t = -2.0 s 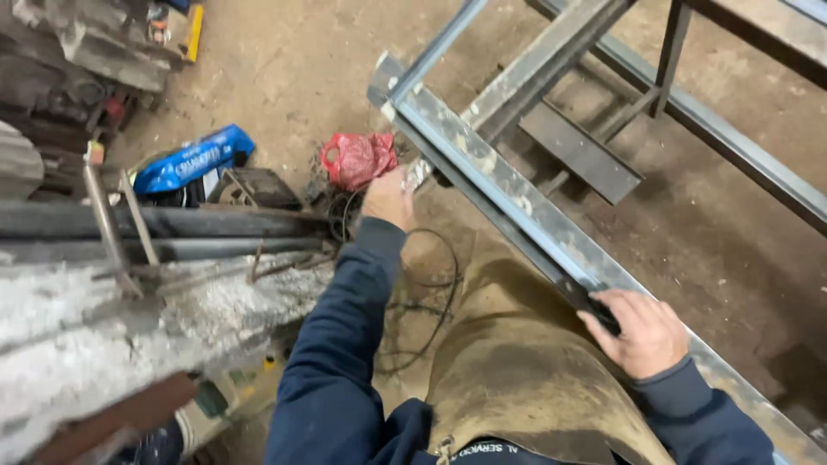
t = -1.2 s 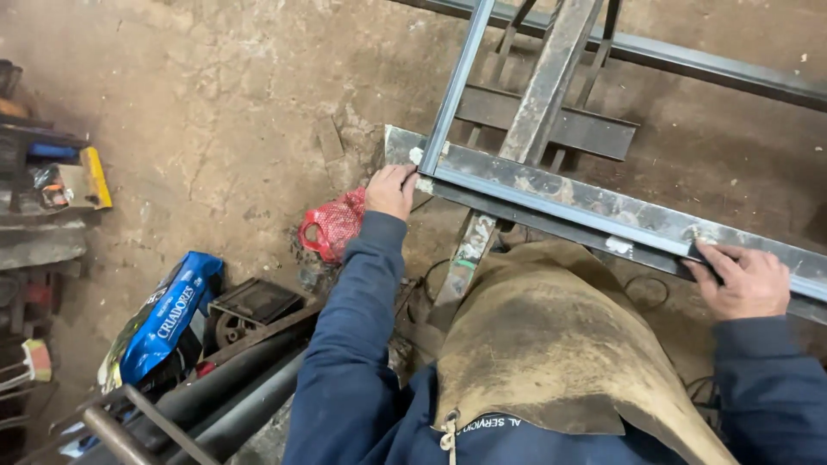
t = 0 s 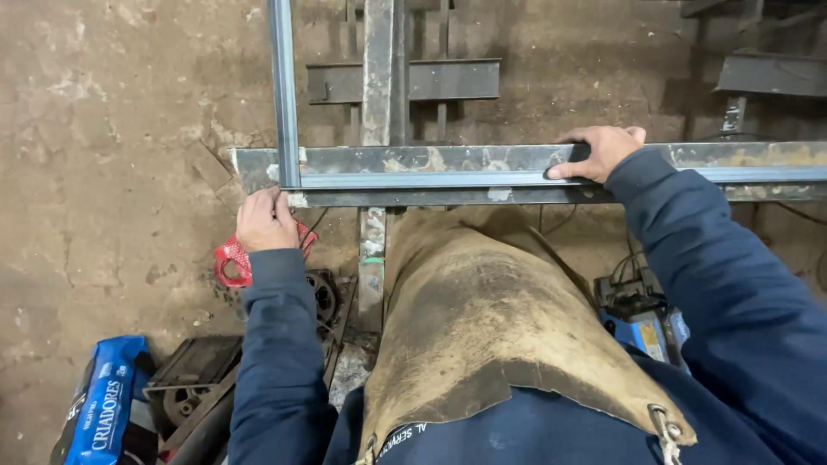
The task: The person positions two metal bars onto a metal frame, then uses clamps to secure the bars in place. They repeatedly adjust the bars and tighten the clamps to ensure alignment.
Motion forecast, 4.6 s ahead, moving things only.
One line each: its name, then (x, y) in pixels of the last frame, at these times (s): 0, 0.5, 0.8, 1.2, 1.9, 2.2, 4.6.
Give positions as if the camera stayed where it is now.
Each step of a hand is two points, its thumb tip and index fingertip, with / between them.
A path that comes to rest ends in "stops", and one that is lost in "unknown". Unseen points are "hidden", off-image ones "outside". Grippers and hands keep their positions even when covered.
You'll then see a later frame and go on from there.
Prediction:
rectangular steel bar frame: (672, 177) (720, 174) (737, 174) (747, 177) (566, 172) (595, 177) hidden
left hand: (281, 195)/(278, 190) (269, 209)/(265, 203) (265, 201)/(262, 195) (257, 194)/(252, 190) (306, 238)/(287, 232) (409, 330)/(397, 332) unknown
right hand: (550, 178)/(562, 145) (545, 178)/(554, 149) (548, 175)/(559, 145) (549, 177)/(559, 145) (553, 172)/(564, 137) (548, 158)/(556, 122) outside

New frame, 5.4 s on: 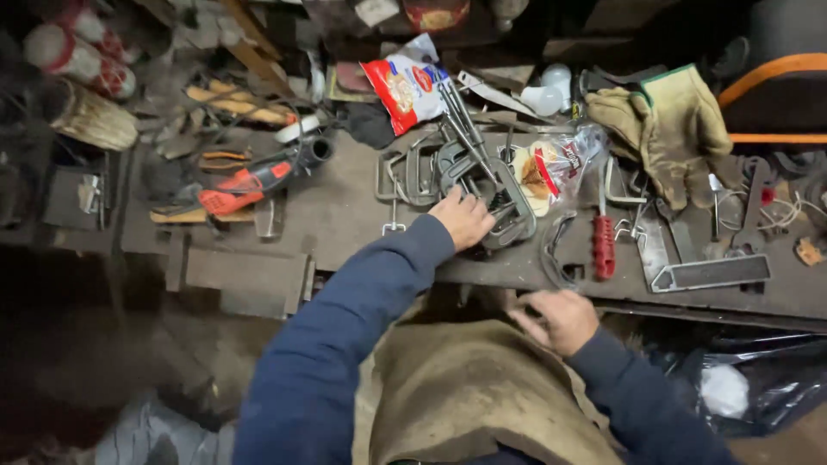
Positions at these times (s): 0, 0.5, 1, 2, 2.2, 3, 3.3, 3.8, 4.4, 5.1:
small dark C-clamp: (481, 222) (382, 231) (341, 460) outside outside outside outside outside outside outside
large gray-green C-clamp: (498, 187) (468, 189) (485, 168) outside outside outside outside outside outside outside
left hand: (480, 227)/(483, 217) (420, 293)/(426, 262) outside outside outside outside outside outside outside outside
right hand: (515, 318)/(528, 309) (483, 236)/(488, 206) (483, 212)/(515, 192) outside outside outside outside outside outside outside

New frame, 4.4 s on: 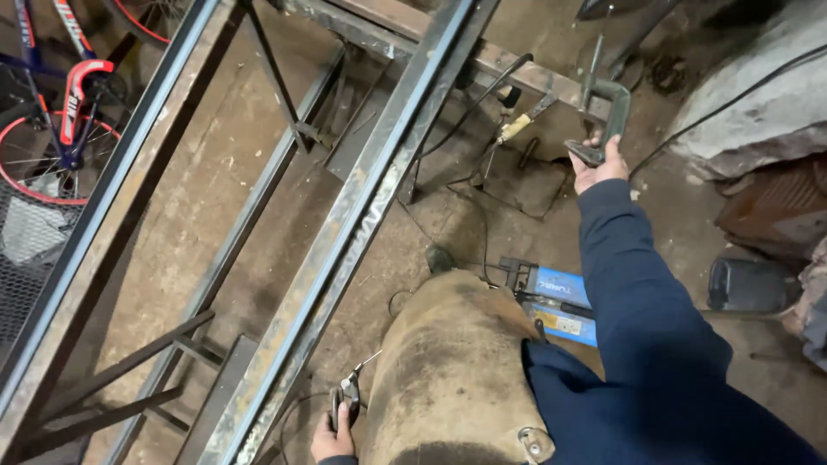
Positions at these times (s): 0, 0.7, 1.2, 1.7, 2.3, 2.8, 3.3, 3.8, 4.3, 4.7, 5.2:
small dark C-clamp: (344, 400) (365, 315) (378, 251) (225, 145) (379, 98) (399, 115) (400, 109) (403, 113) stops
left hand: (343, 405)/(340, 413) (364, 323)/(355, 338) (344, 236)/(355, 251) (230, 162)/(208, 162) (367, 99)/(369, 99) (391, 93)/(399, 92) (400, 98)/(417, 93) stops
right hand: (621, 137)/(602, 136) (669, 137)/(615, 141) (462, 225)/(460, 202) (425, 220)/(432, 206) (410, 184)/(420, 168) (420, 176)/(427, 164) (418, 153)/(424, 142) (423, 153)/(427, 143) (421, 157)/(426, 144) (419, 161)/(425, 148) (420, 162)/(423, 152)

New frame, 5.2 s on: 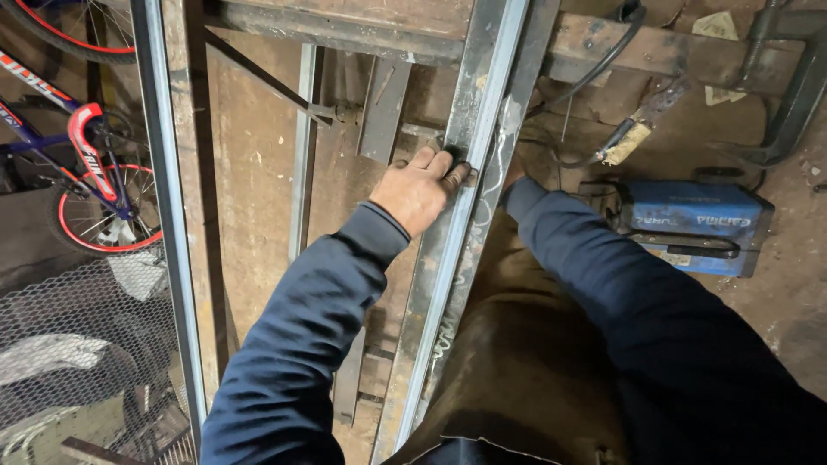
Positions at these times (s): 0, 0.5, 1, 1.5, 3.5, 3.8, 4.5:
small dark C-clamp: (439, 143) (436, 144) (436, 144) (433, 145) hidden hidden (432, 185)
right hand: (469, 168)/(468, 149) (472, 166)/(470, 146) (478, 161)/(473, 145) (459, 171)/(455, 150) (511, 436)/(490, 438) (494, 426)/(472, 423) (510, 259)/(503, 236)

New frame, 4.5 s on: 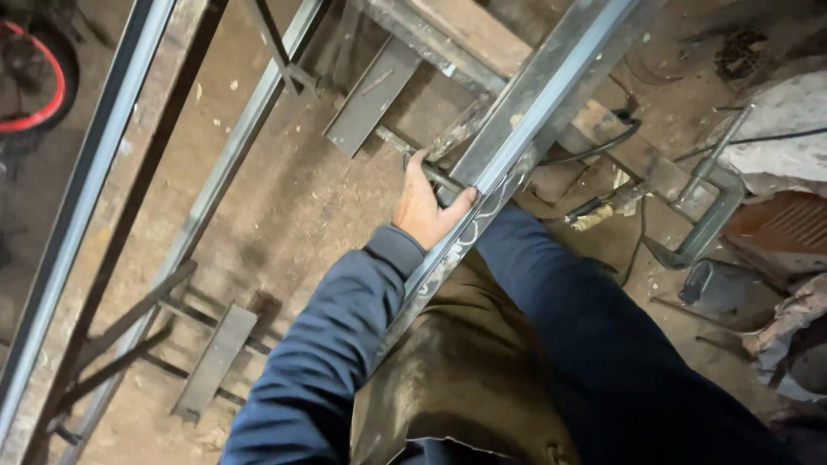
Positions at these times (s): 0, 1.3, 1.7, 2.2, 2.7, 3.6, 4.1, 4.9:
small dark C-clamp: (433, 174) (456, 193) (456, 193) hidden hidden hidden hidden hidden
large gray-green C-clamp: (708, 217) (720, 217) (761, 233) (455, 438) outside outside outside outside
left hand: (472, 193)/(421, 145) (407, 249)/(377, 214) (361, 364)/(343, 337) outside outside outside outside outside
right hand: (463, 272)/(462, 249) (639, 264)/(675, 241) (668, 246)/(683, 232) (474, 445)/(461, 435) outside outside outside outside

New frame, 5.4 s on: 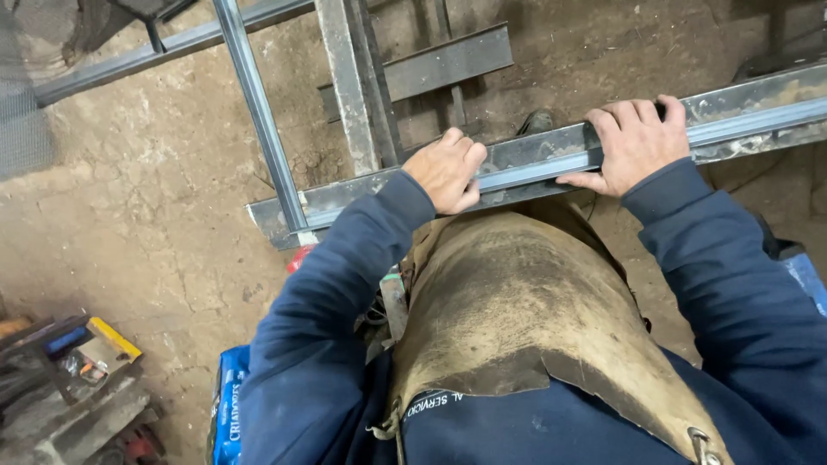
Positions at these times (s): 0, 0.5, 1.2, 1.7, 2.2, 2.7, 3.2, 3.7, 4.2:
large gray-green C-clamp: (455, 145) (438, 145) (430, 142) (468, 134) (472, 130) (464, 128) (461, 128) (455, 127) (445, 132)
left hand: (473, 182)/(470, 161) (489, 199)/(478, 154) (492, 191)/(479, 142) (492, 186)/(481, 141) (492, 187)/(482, 141) (490, 186)/(479, 140) (489, 187)/(475, 142) (484, 189)/(470, 145) (485, 191)/(469, 149)
right hand: (559, 182)/(600, 116) (510, 217)/(515, 196) (458, 213)/(453, 195) (697, 234)/(715, 214) (703, 238)/(722, 218) (693, 167)/(713, 142) (682, 145)/(704, 117) (659, 137)/(678, 109) (614, 139)/(627, 110)

